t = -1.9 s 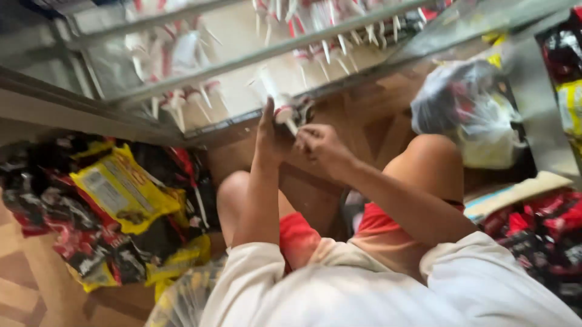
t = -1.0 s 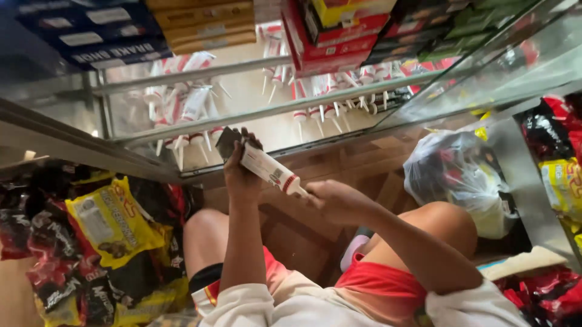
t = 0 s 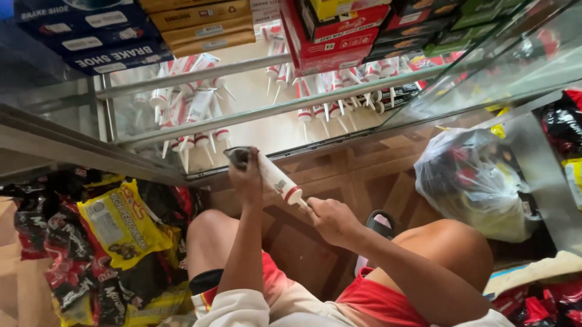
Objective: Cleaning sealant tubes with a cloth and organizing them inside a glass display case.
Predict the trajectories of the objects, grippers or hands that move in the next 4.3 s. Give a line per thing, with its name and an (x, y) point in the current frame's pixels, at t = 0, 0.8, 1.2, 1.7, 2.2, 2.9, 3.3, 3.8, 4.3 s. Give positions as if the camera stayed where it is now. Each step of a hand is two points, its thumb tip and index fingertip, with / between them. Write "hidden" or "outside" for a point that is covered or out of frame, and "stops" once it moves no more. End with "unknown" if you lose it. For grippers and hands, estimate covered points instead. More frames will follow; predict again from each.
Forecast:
dark cleaning cloth: (239, 157) (287, 183) (300, 186) (200, 178) (271, 173) (210, 143) (217, 140) (189, 164) (191, 161)
white and red sealant tube: (276, 178) (280, 153) (320, 146) (191, 133) hidden hidden hidden hidden hidden
white and red sealant tube: hidden hidden hidden (335, 87) (305, 118) (246, 166) (249, 158) (225, 175) (227, 169)
left hand: (252, 149)/(252, 153) (281, 170)/(293, 173) (299, 174)/(310, 189) (195, 165)/(201, 174) (263, 158)/(273, 158) (217, 141)/(222, 130) (211, 140)/(228, 133) (196, 155)/(189, 147) (185, 153)/(190, 151)
right hand: (303, 208)/(309, 211) (304, 189)/(314, 189) (318, 149)/(316, 148) (341, 118)/(337, 126) (306, 152)/(302, 155) (291, 206)/(298, 210) (281, 172)/(289, 184) (259, 183)/(267, 194) (257, 184)/(265, 194)

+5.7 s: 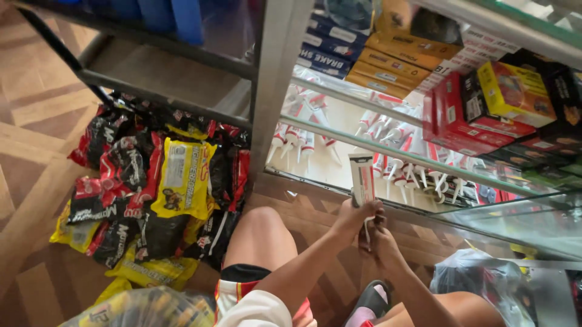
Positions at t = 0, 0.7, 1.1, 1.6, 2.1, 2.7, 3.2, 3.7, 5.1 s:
dark cleaning cloth: (368, 211) (393, 237) (385, 254) (288, 189) (305, 182) (309, 159) (381, 217) (339, 169) (364, 201)
white and red sealant tube: (364, 183) (418, 227) (436, 237) (313, 137) hidden hidden hidden hidden hidden
white and red sealant tube: hidden hidden hidden hidden (406, 154) (401, 187) (387, 192) (346, 197) (370, 196)
left hand: (376, 203)/(377, 205) (403, 247)/(394, 233) (387, 260)/(385, 254) (294, 165)/(290, 175) (314, 183)/(308, 176) (309, 161)/(302, 159) (378, 187)/(380, 201) (347, 167)/(351, 174) (375, 207)/(382, 194)
right hand: (373, 218)/(370, 228) (412, 230)/(403, 227) (451, 231)/(433, 224) (411, 207)/(400, 206) (396, 176)/(391, 176) (399, 219)/(393, 224) (360, 241)/(358, 242) (353, 249)/(352, 247) (374, 220)/(367, 228)

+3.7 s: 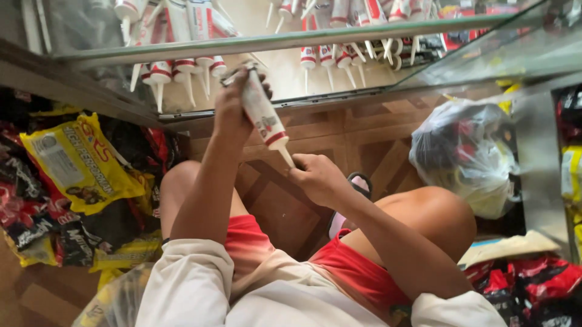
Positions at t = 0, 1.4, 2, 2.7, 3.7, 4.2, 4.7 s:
dark cleaning cloth: (240, 78) (277, 107) (294, 93) (306, 102) (313, 135) (320, 167) (274, 104)
white and red sealant tube: (261, 111) (283, 97) (307, 99) (311, 96) (342, 94) (367, 97) (323, 71)
left hand: (248, 72)/(261, 78) (294, 109)/(296, 89) (302, 97)/(312, 86) (300, 89)/(302, 71) (318, 117)/(328, 138) (335, 129)/(341, 151) (279, 111)/(281, 108)
right hand: (287, 167)/(291, 164) (297, 126)/(298, 137) (318, 121)/(312, 136) (320, 136)/(317, 139) (340, 105)/(338, 99) (356, 110)/(356, 101) (339, 80)/(329, 81)

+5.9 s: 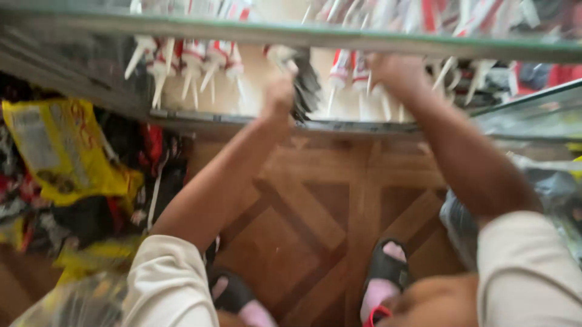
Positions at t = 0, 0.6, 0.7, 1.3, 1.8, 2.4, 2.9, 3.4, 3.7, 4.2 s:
dark cleaning cloth: (305, 84) (313, 161) (303, 141) (293, 133) (280, 47) (283, 78) (307, 121) (256, 80) (285, 78) (247, 58)
white and red sealant tube: hidden (316, 142) (329, 133) (328, 128) (297, 91) (272, 99) (278, 148) (240, 96) (300, 3) outside
left hand: (291, 71)/(295, 82) (303, 120)/(305, 152) (315, 113)/(315, 148) (305, 121)/(284, 131) (255, 38)/(282, 40) (271, 77)/(278, 77) (299, 145)/(305, 115) (265, 94)/(268, 82) (296, 80)/(282, 73) (261, 43)/(251, 45)
right hand: (369, 46)/(379, 44) (333, 140)/(310, 112) (349, 142)/(334, 120) (353, 134)/(340, 128) (303, 117)/(313, 120) (321, 85)/(310, 65) (319, 91)/(298, 89) (311, 95)/(311, 89) (317, 76)/(317, 70) (288, 93)/(286, 62)

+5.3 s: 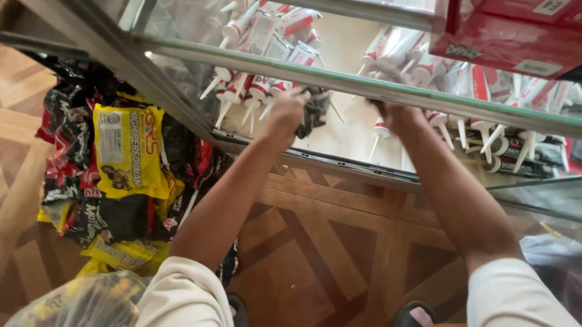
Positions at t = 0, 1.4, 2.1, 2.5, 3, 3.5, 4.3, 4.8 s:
dark cleaning cloth: (312, 109) (294, 91) (280, 81) (369, 154) (322, 124) (331, 116) (300, 107) (276, 99)
white and red sealant tube: hidden (316, 118) (320, 118) (332, 111) (340, 126) (358, 137) (346, 156) hidden
left hand: (308, 94)/(316, 87) (305, 77)/(304, 76) (287, 71)/(287, 66) (375, 157)/(382, 138) (334, 143)/(321, 126) (340, 116)/(337, 114) (299, 87)/(300, 97) (278, 74)/(282, 88)
right hand: (377, 76)/(372, 72) (354, 167)/(358, 176) (364, 160)/(372, 184) (372, 156)/(373, 178) (418, 104)/(405, 134) (351, 155)/(351, 148) (355, 163)/(346, 160) (406, 106)/(399, 104)

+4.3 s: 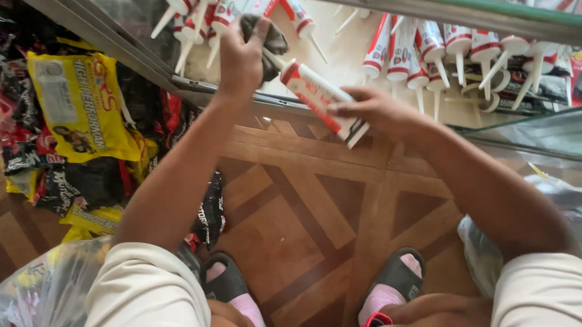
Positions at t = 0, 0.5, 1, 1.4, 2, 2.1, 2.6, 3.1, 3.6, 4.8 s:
dark cleaning cloth: (266, 45) (239, 38) (250, 41) (323, 80) (325, 80) (328, 78) (316, 64) outside (296, 47) (272, 61)
white and red sealant tube: (377, 47) (377, 47) (386, 34) (324, 44) (275, 31) (282, 26) (283, 18) (278, 42) (288, 34) (332, 117)
left hand: (262, 17)/(265, 32) (237, 4)/(243, 22) (246, 22)/(246, 26) (321, 39)/(324, 59) (296, 55)/(306, 52) (320, 60)/(324, 60) (310, 31)/(316, 35) outside (344, 76)/(344, 63) (269, 32)/(275, 44)
right hand: (333, 109)/(325, 107) (392, 38)/(385, 37) (358, 90)/(366, 81) (313, 127)/(310, 112) (321, 83)/(318, 100) (319, 83)/(319, 97) (319, 92)/(330, 93) (323, 113)/(333, 110) (337, 97)/(338, 100) (319, 140)/(325, 120)

